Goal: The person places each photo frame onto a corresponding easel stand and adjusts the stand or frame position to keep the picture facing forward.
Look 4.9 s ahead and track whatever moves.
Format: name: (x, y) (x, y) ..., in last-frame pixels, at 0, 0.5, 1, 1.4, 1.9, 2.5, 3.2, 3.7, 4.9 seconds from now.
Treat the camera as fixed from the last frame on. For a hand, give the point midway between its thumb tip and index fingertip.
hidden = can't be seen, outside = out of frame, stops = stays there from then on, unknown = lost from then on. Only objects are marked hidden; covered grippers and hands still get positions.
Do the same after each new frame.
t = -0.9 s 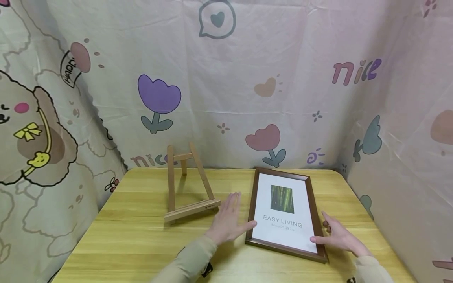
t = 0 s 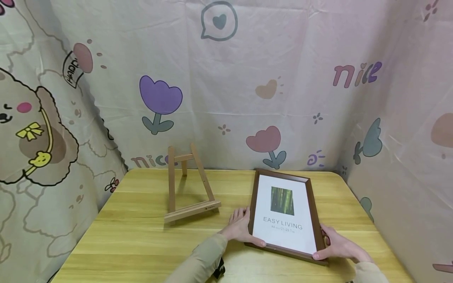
brown wooden photo frame: (285, 214) (285, 214) (285, 212) (284, 207) (285, 203) (285, 198) (281, 188) (276, 180) (249, 163)
left hand: (252, 227) (253, 228) (252, 227) (251, 225) (251, 224) (251, 221) (248, 215) (243, 210) (219, 199)
right hand: (315, 241) (313, 243) (314, 241) (312, 237) (313, 234) (313, 231) (309, 222) (303, 213) (277, 193)

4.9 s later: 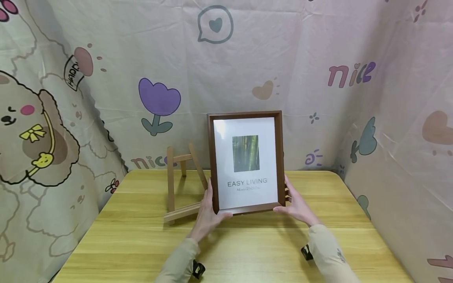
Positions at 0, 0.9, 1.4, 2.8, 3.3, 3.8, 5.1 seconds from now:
brown wooden photo frame: (247, 163) (220, 160) (204, 160) (182, 162) stops
small wooden easel stand: (189, 187) (189, 187) (189, 187) (189, 187) (189, 187) (189, 187) (198, 210)
left hand: (217, 198) (190, 196) (175, 198) (153, 201) (158, 206) stops
right hand: (275, 191) (250, 187) (236, 187) (214, 187) stops

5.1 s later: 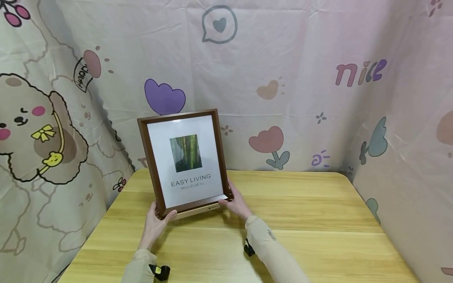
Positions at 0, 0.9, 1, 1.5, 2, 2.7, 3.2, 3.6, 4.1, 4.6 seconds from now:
brown wooden photo frame: (185, 163) (193, 162) (195, 161) (201, 160) (207, 160) (213, 159) (218, 158) (221, 157) (227, 156) (233, 157)
small wooden easel stand: (196, 211) (203, 210) (203, 210) (209, 209) (213, 208) (218, 207) (222, 207) (224, 206) (229, 205) (233, 206)
left hand: (162, 206) (170, 205) (170, 204) (173, 203) (177, 203) (186, 199) (190, 198) (192, 196) (198, 195) (202, 194)
right hand: (218, 190) (225, 191) (226, 191) (231, 192) (236, 192) (242, 192) (245, 192) (248, 193) (253, 192) (256, 194)

